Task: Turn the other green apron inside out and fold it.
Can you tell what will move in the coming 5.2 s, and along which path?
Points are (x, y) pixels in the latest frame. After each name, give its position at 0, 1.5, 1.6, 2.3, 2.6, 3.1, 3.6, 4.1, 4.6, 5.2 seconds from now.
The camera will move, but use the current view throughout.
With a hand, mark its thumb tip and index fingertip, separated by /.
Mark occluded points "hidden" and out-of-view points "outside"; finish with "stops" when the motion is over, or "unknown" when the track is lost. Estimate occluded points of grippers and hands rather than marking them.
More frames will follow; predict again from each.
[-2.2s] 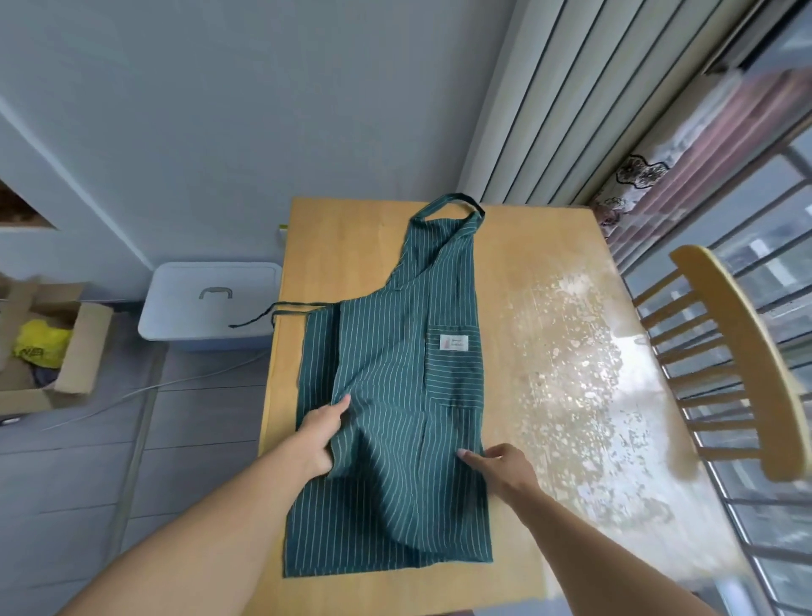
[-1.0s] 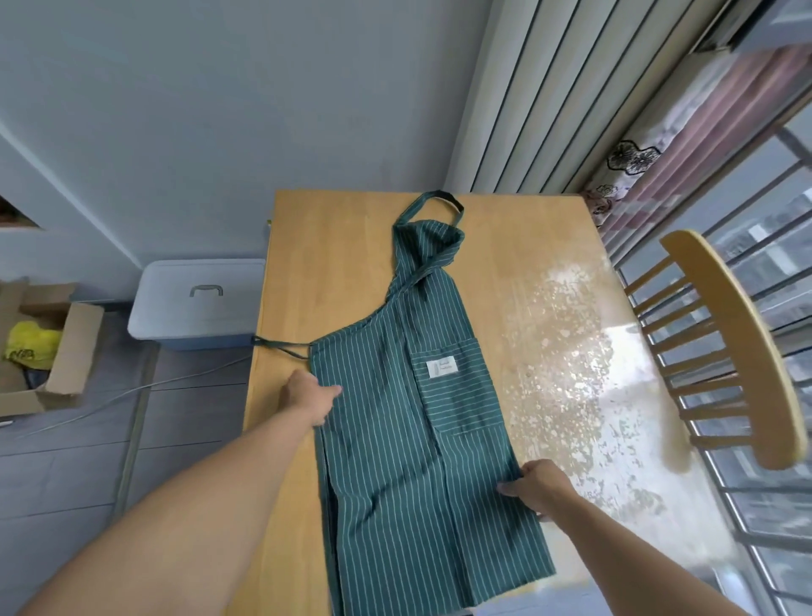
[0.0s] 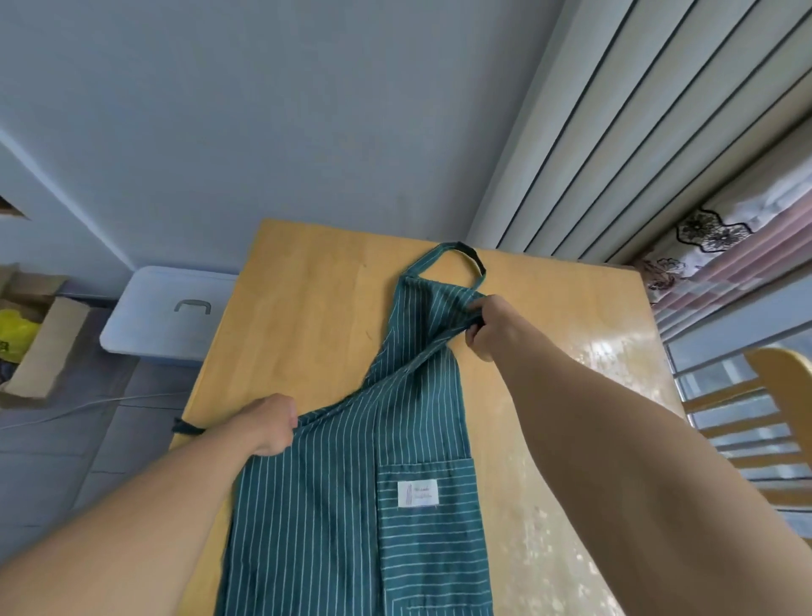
green striped apron: (381, 457) (368, 475) (369, 490) (373, 584) outside (271, 572) (279, 583) outside outside outside
left hand: (281, 432)/(291, 426) (290, 436)/(289, 426) (292, 436)/(289, 426) outside/(369, 548) (285, 509)/(308, 502) (244, 503)/(252, 487) (262, 512)/(238, 464) outside outside (240, 541)/(239, 509)
right hand: (466, 314)/(471, 315) (445, 331)/(471, 321) (453, 418)/(481, 405) outside outside outside outside outside outside (313, 501)/(301, 506)

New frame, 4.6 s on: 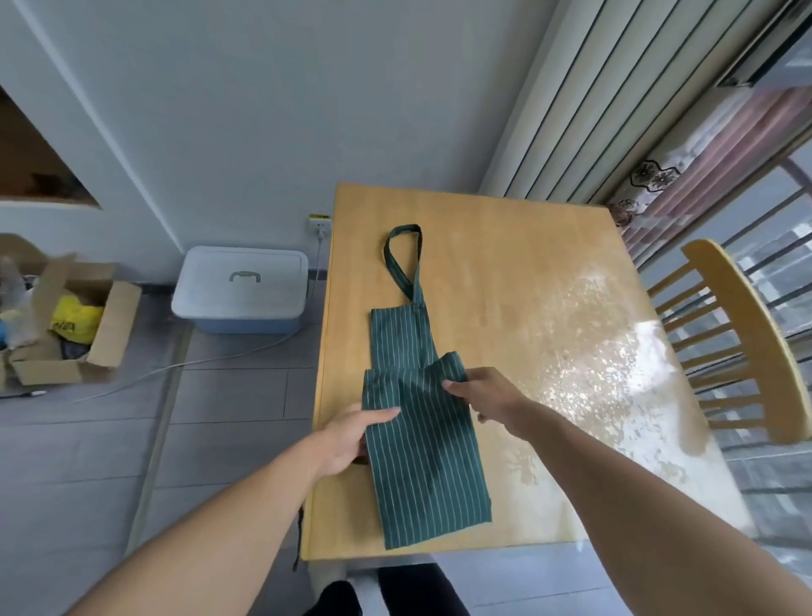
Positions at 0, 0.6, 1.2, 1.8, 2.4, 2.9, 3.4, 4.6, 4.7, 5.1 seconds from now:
green striped apron: (421, 432) (422, 396) (414, 394) (418, 391) (411, 404) (413, 395) (400, 397) (407, 394) (407, 395) (417, 395)
left hand: (404, 395)/(387, 401) (401, 355)/(387, 350) (383, 348)/(361, 336) (407, 379)/(398, 350) (388, 420)/(384, 422) (385, 380)/(361, 367) (344, 394)/(344, 404) (408, 452)/(391, 372) (413, 443)/(393, 372) (396, 393)/(402, 353)
right hand: (444, 382)/(456, 401) (445, 323)/(441, 324) (420, 424)/(412, 393) (457, 462)/(427, 428) (431, 403)/(442, 390) (448, 398)/(451, 401) (415, 425)/(404, 375) (434, 440)/(415, 392) (444, 439)/(417, 396) (435, 394)/(453, 367)

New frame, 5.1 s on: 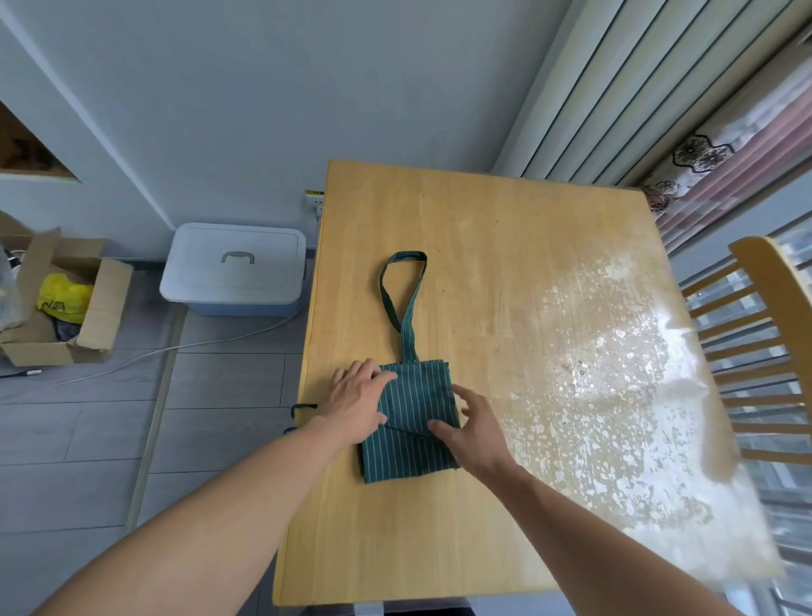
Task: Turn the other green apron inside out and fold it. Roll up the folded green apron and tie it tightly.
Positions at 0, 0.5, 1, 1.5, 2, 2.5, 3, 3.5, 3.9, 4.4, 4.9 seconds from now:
green striped apron: (410, 419) (406, 417) (377, 404) (380, 416) (377, 410) (376, 390) (381, 385) (394, 391) (408, 401) (483, 416) (607, 346)
left hand: (387, 415)/(395, 368) (389, 419)/(394, 367) (391, 357)/(384, 349) (368, 384)/(381, 362) (347, 405)/(376, 386) (368, 400)/(364, 411) (365, 370)/(341, 367) (379, 385)/(380, 370) (396, 391)/(376, 382) (496, 435)/(503, 403) (617, 331)/(621, 347)
right hand: (430, 422)/(453, 387) (419, 422)/(425, 416) (389, 432)/(398, 372) (384, 501)/(372, 431) (398, 455)/(367, 434) (375, 393)/(387, 391) (376, 371)/(410, 377) (380, 376)/(400, 370) (388, 374)/(412, 369) (440, 379)/(475, 374) (665, 404)/(626, 401)

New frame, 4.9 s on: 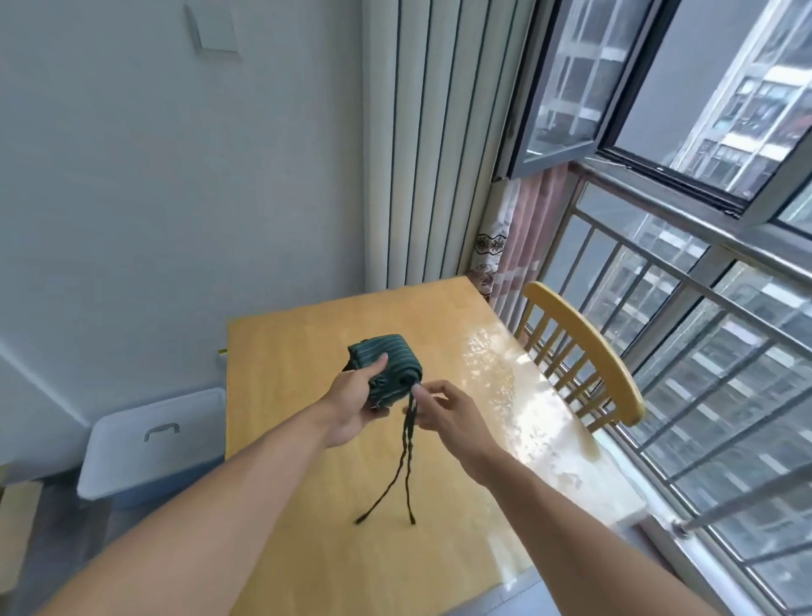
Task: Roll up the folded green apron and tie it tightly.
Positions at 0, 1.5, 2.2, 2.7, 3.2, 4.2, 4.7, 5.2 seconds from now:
green striped apron: (387, 368) (467, 356) (424, 336) (419, 326) (421, 331) (444, 383) (412, 358) (400, 353)
left hand: (390, 359)/(403, 368) (467, 357)/(478, 342) (424, 319)/(429, 319) (419, 308)/(418, 311) (419, 314)/(419, 316) (452, 362)/(461, 364) (409, 332)/(399, 345) (388, 341)/(386, 351)
right hand: (413, 385)/(414, 397) (476, 316)/(473, 322) (452, 360)/(437, 366) (426, 381)/(410, 394) (422, 400)/(417, 417) (459, 353)/(477, 366) (428, 333)/(431, 353) (411, 364)/(421, 385)

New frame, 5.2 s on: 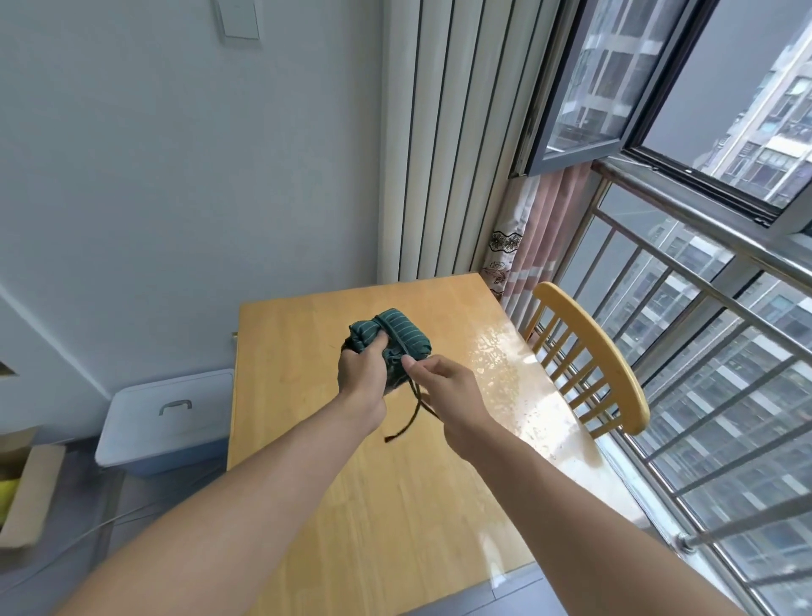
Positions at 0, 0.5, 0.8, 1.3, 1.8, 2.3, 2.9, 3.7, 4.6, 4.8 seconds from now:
green striped apron: (393, 345) (335, 390) (329, 442) (357, 475) (362, 474) (359, 473) (354, 477) stops
left hand: (383, 333)/(382, 343) (326, 389)/(331, 390) (330, 449)/(326, 451) (357, 475)/(362, 462) (368, 471)/(364, 468) (359, 445)/(357, 453) (361, 458)/(363, 469) (346, 450)/(351, 466) (342, 445)/(348, 464) (344, 449)/(343, 466)
right hand: (403, 356)/(411, 378) (352, 397)/(366, 407) (350, 443)/(350, 445) (368, 471)/(373, 474) (382, 485)/(386, 483) (397, 494)/(399, 500) (354, 452)/(363, 442) (347, 456)/(346, 453) (360, 458)/(357, 455) (363, 451)/(364, 447)

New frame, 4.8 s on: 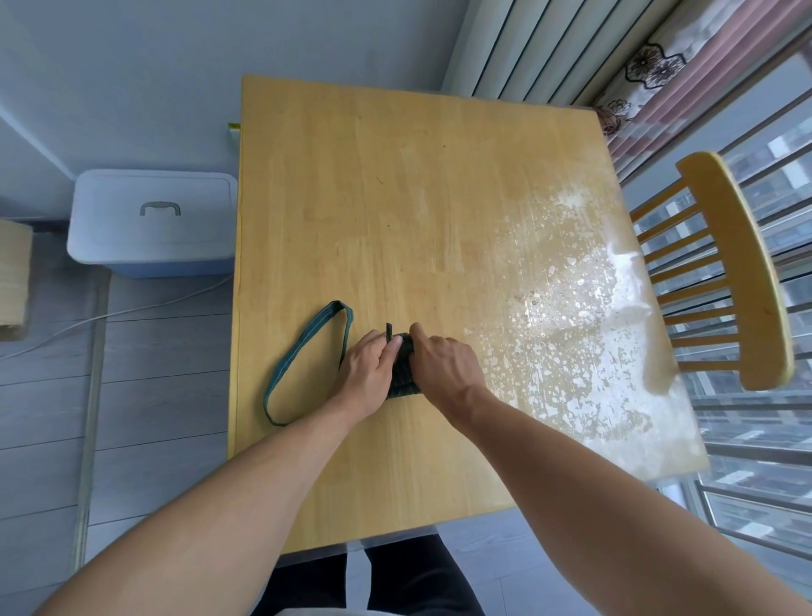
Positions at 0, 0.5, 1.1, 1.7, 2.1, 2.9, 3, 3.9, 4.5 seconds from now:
left hand: (393, 337)/(393, 362) (392, 337)/(389, 362) (380, 343)/(376, 361) (383, 346)/(372, 370) (364, 343)/(354, 369) (406, 360)/(398, 346) (407, 360)/(400, 351) (413, 354)/(410, 374) (397, 351)/(391, 349)
right hand: (418, 345)/(419, 338) (410, 349)/(431, 344) (472, 333)/(474, 349) (417, 355)/(426, 363) (419, 354)/(438, 372) (441, 362)/(424, 369) (433, 351)/(421, 364) (412, 371)/(415, 360) (422, 375)/(411, 369)

